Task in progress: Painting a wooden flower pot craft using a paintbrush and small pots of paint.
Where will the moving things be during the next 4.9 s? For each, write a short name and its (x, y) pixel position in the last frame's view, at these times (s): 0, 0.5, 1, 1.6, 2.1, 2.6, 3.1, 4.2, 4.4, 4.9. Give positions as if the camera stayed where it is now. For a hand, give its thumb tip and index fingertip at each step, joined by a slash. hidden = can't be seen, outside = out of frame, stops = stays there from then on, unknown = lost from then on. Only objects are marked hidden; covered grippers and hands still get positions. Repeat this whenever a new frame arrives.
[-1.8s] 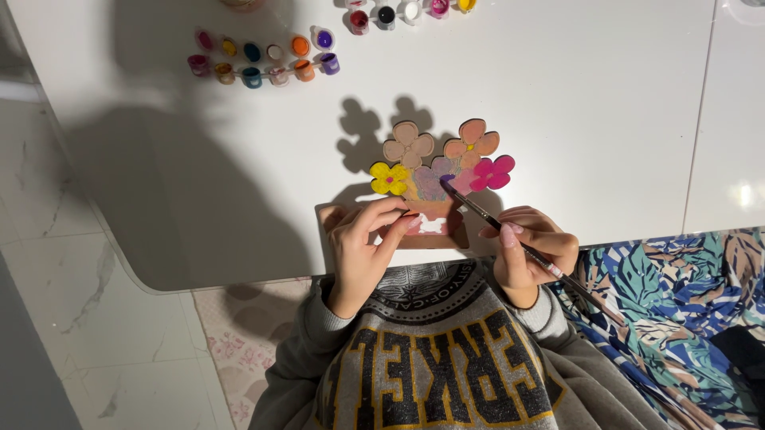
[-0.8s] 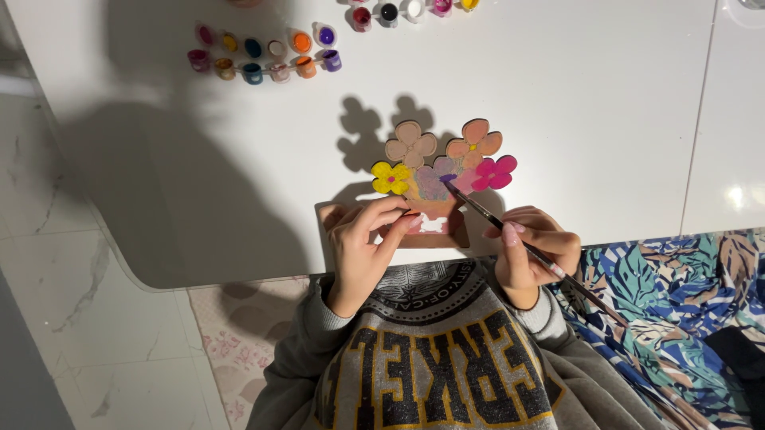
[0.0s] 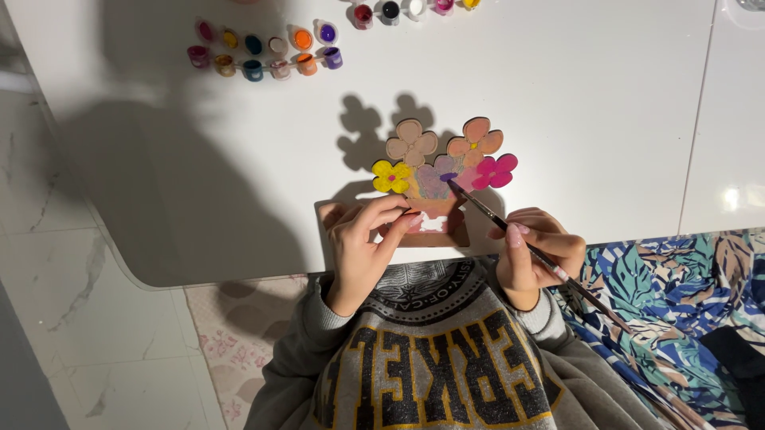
long dark paintbrush: (537, 253) (534, 253) (534, 257) (525, 248) (519, 254) (520, 259) (522, 260) (521, 260) (525, 261) (529, 257)
right hand: (513, 227)/(523, 235) (502, 224)/(516, 235) (507, 230)/(518, 243) (496, 217)/(508, 229) (490, 224)/(492, 233) (493, 227)/(494, 237) (496, 226)/(499, 236) (491, 228)/(492, 234) (496, 232)/(495, 238) (500, 222)/(505, 231)

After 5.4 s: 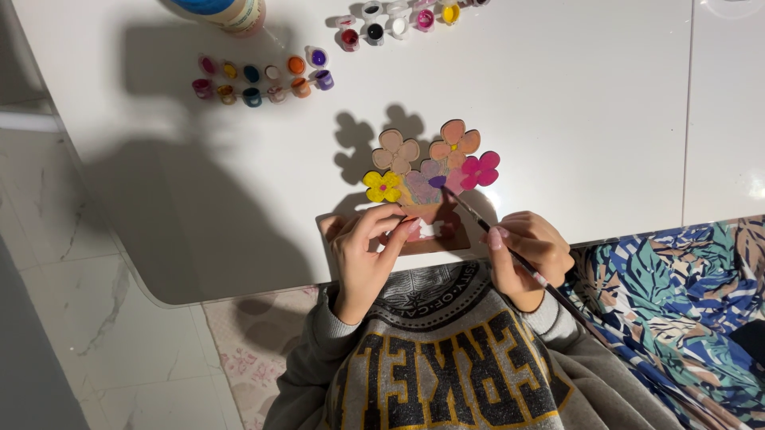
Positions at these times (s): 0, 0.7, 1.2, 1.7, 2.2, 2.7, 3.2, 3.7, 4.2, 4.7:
long dark paintbrush: (520, 259) (534, 254) (509, 260) (476, 274) (476, 279) (480, 274) stops
right hand: (491, 227)/(499, 239) (520, 231)/(531, 242) (489, 237)/(511, 245) (463, 238)/(462, 244) (457, 241)/(464, 259) (461, 234)/(466, 253) (461, 237)/(472, 260) (465, 234)/(477, 260) (471, 230)/(481, 254) (466, 232)/(473, 254)

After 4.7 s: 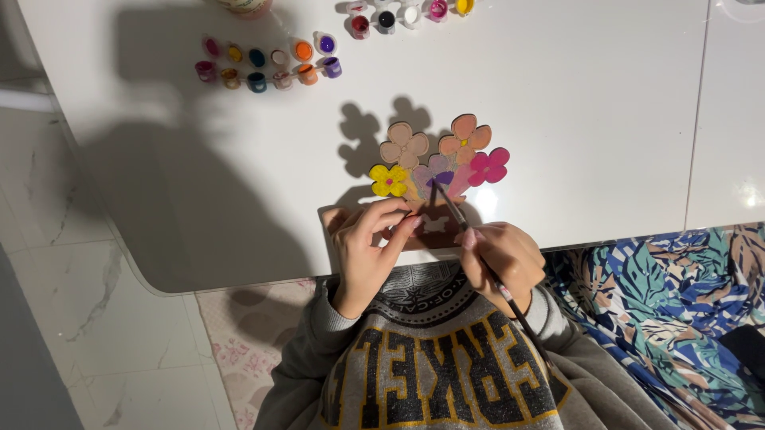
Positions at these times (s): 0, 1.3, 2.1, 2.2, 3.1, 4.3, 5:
right hand: (471, 229)/(478, 252) (472, 253)/(472, 249) (460, 244)/(468, 246) (467, 244)/(474, 245) (469, 247)/(466, 245) (471, 242)/(470, 239) (475, 238)/(479, 239)

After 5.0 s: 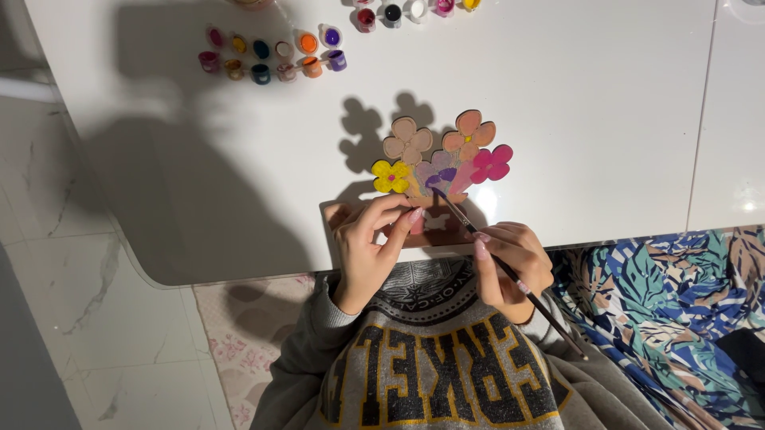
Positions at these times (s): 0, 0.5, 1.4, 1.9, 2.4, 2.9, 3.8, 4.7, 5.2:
long dark paintbrush: (508, 272) (502, 270) (502, 271) (503, 273) (512, 275) (502, 275) (504, 278) (532, 253) (516, 267)
right hand: (478, 238)/(482, 239) (471, 235)/(469, 239) (473, 236)/(479, 242) (472, 240)/(472, 244) (481, 237)/(486, 242) (473, 238)/(478, 245) (476, 243)/(473, 248) (516, 233)/(526, 234) (497, 227)/(502, 245)

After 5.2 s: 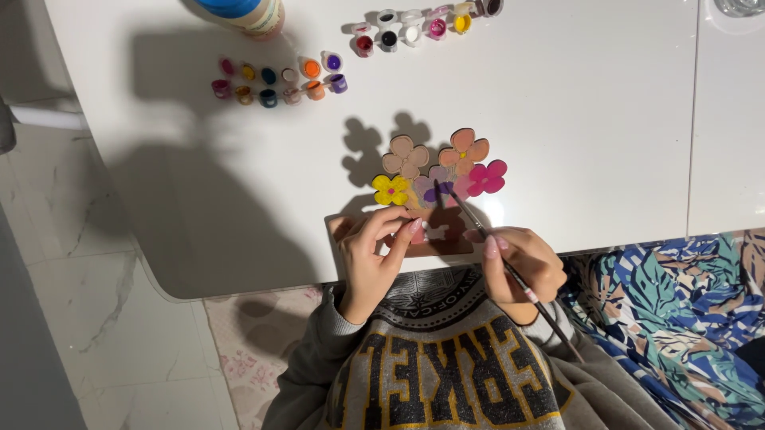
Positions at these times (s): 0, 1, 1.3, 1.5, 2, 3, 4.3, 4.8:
long dark paintbrush: (513, 272) (498, 275) (498, 274) (497, 277) (494, 269) (502, 267) stops
right hand: (494, 234)/(499, 251) (473, 232)/(483, 249) (472, 231)/(483, 248) (469, 234)/(478, 247) (469, 228)/(478, 241) (483, 225)/(491, 248) (478, 221)/(490, 244) (478, 225)/(489, 251)

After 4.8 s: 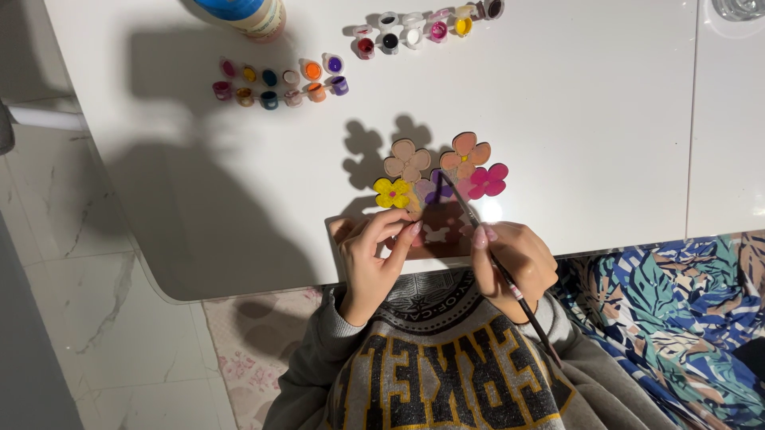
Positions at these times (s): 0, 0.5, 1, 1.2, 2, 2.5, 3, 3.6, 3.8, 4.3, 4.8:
long dark paintbrush: (502, 266) (494, 270) (502, 272) (500, 278) (501, 272) (526, 266) (505, 266) (510, 267) (514, 269) stops
right hand: (478, 225)/(489, 251) (468, 224)/(475, 246) (477, 227)/(486, 247) (475, 234)/(481, 248) (471, 225)/(476, 240) (496, 235)/(519, 246) (470, 228)/(487, 244) (473, 229)/(488, 241) (477, 231)/(486, 240) stops

